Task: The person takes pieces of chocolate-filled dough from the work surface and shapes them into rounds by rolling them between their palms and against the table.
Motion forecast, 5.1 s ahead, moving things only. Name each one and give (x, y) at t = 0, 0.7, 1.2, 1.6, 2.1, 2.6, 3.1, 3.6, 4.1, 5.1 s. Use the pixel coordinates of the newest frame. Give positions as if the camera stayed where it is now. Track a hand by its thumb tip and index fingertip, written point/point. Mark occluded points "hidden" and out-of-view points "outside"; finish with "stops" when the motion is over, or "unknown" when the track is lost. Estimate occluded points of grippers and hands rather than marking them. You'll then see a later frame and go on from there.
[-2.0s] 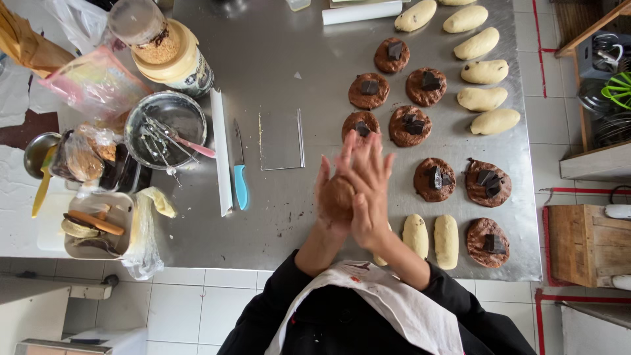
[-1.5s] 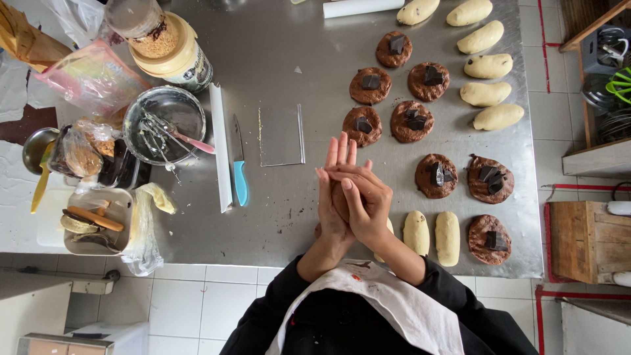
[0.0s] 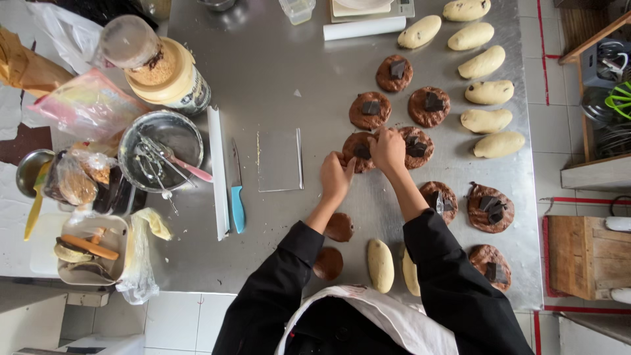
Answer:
chocolate-filled dough piece: (361, 152) (353, 154) (358, 154) (351, 178) (359, 184) (353, 211) (367, 215) (352, 245) (360, 243) (347, 215)
left hand: (356, 157)/(344, 159) (353, 155)/(352, 157) (337, 145)/(354, 152) (335, 154)/(344, 158) (343, 159)/(357, 158) (376, 230)/(374, 203) (338, 199)/(344, 155) (332, 181)/(374, 163) (352, 201)/(383, 172) (321, 173)/(359, 149)
right hand: (370, 139)/(377, 133) (357, 174)/(359, 155) (360, 160)/(360, 157) (358, 197)/(364, 167) (365, 185)/(375, 170) (371, 206)/(364, 185) (373, 234)/(383, 190) (368, 244)/(344, 229) (365, 254)/(342, 229) (341, 225)/(340, 190)

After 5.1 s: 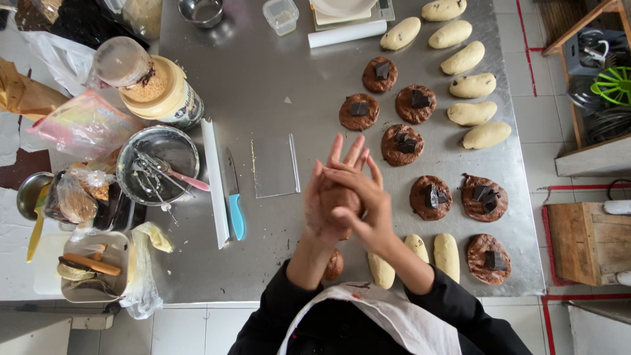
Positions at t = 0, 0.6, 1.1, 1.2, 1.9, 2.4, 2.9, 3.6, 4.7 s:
chocolate-filled dough piece: (340, 202) (353, 192) (357, 206) (354, 206) (380, 198) (367, 201) (360, 200) stops
chocolate-filled dough piece: (431, 197) (431, 197) (431, 197) (431, 197) (431, 197) (431, 197) (429, 192) (432, 183) (454, 180)
left hand: (311, 162)/(346, 138) (330, 162)/(365, 138) (313, 158)/(359, 129) (323, 154)/(361, 126) (319, 167)/(323, 157) (361, 191)/(363, 186) (414, 181)/(409, 169) (422, 187)/(409, 180) (410, 160)/(421, 163)
right hand: (332, 208)/(329, 175) (383, 179)/(365, 161) (381, 189)/(353, 190) (369, 189)/(349, 184) (391, 182)/(375, 177) (379, 193)/(377, 186) (449, 196)/(450, 186) (434, 191)/(439, 182) (461, 192)/(464, 174)

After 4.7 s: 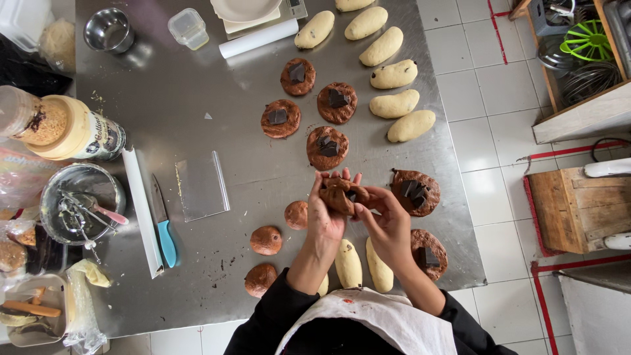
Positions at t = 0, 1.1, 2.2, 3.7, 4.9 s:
chocolate-filled dough piece: (342, 195) (357, 211) (351, 216) (343, 232) (330, 216)
left hand: (317, 174)/(328, 175) (348, 189)/(359, 187) (326, 188)/(355, 158) (286, 196)/(320, 145) (313, 173)/(355, 144)
right hand: (355, 205)/(359, 185) (390, 207)/(386, 170) (370, 207)/(356, 168) (375, 228)/(327, 201) (337, 221)/(316, 188)

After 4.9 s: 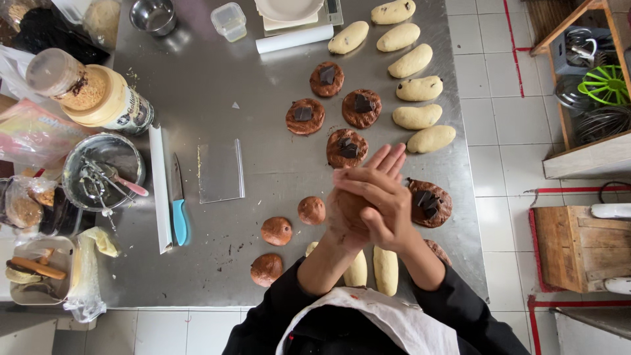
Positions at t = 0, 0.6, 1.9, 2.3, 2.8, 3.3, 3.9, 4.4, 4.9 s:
chocolate-filled dough piece: (353, 205) (359, 221) (354, 207) (331, 180) (265, 189) (282, 190) stops
chocolate-filled dough piece: (439, 253) (439, 253) (439, 253) (439, 253) (439, 253) (439, 253) (436, 256) (456, 257) (450, 258)
left hand: (337, 166)/(379, 146) (326, 163)/(387, 154) (338, 172)/(357, 142) (249, 174)/(279, 160) (269, 189)/(253, 183) (391, 221)/(383, 204) (409, 242)/(412, 235) (433, 273)/(442, 253) (432, 243)/(427, 236)
right hand: (362, 208)/(342, 178) (337, 235)/(342, 199) (393, 207)/(362, 170) (353, 155)/(330, 159) (278, 157)/(277, 156) (474, 246)/(477, 240) (445, 283)/(450, 277) (450, 272)/(462, 257) (437, 268)/(446, 266)

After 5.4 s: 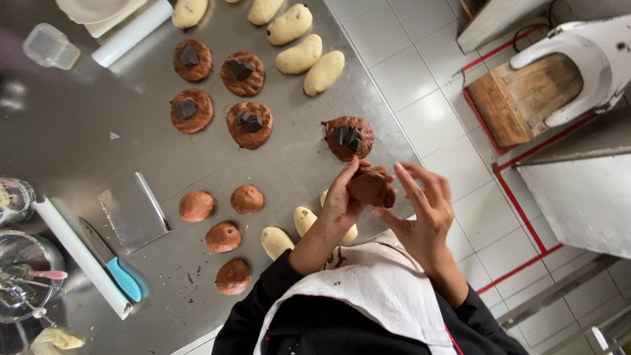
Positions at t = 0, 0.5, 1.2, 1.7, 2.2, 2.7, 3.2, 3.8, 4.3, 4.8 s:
chocolate-filled dough piece: (371, 187) (352, 171) (309, 178) (305, 197) (294, 217) (299, 208) (300, 225) (276, 207) (265, 205) (256, 201)
left hand: (351, 160)/(368, 164) (335, 164)/(338, 143) (309, 195)/(316, 152) (269, 179)/(274, 129) (229, 178)/(278, 118) (273, 182)/(263, 141) (259, 192)/(278, 138) (246, 166)/(267, 117) (237, 168)/(255, 122) (225, 175)/(241, 130)
right hand: (373, 205)/(394, 167) (380, 176)/(377, 167) (326, 240)/(311, 189) (318, 181)/(307, 148) (292, 236)/(280, 200) (352, 214)/(307, 153) (332, 215)/(285, 161) (299, 212)/(259, 158) (296, 203)/(249, 170) (267, 195)/(250, 179)

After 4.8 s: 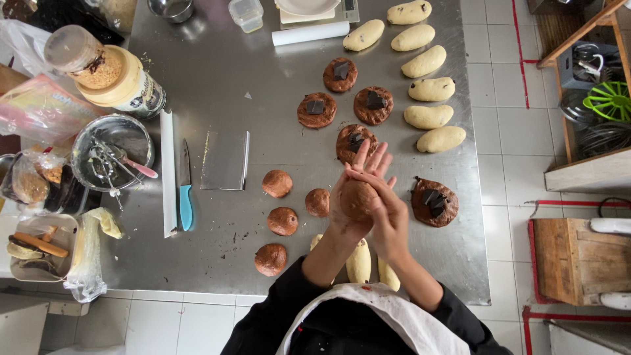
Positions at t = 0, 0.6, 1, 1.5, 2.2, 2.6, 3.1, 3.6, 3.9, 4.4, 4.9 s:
chocolate-filled dough piece: (358, 199) (307, 159) (308, 165) (310, 171) stops
left hand: (343, 168)/(366, 143) (267, 162)/(267, 154) (315, 170)/(303, 155) (418, 191)/(428, 176) (433, 200)/(432, 189) (437, 222)/(450, 189) (443, 199)/(446, 193) (423, 224)/(442, 207) (430, 217)/(438, 216) (433, 211)/(433, 197) (408, 164)/(447, 177)
right hand: (375, 199)/(363, 180) (311, 141)/(298, 152) (332, 168)/(330, 155) (455, 216)/(461, 206) (450, 213)/(454, 210) (441, 207)/(448, 194) (440, 219)/(457, 217) (442, 213)/(453, 205) (443, 188)/(450, 187) (433, 222)/(440, 207) (428, 209)/(445, 175)

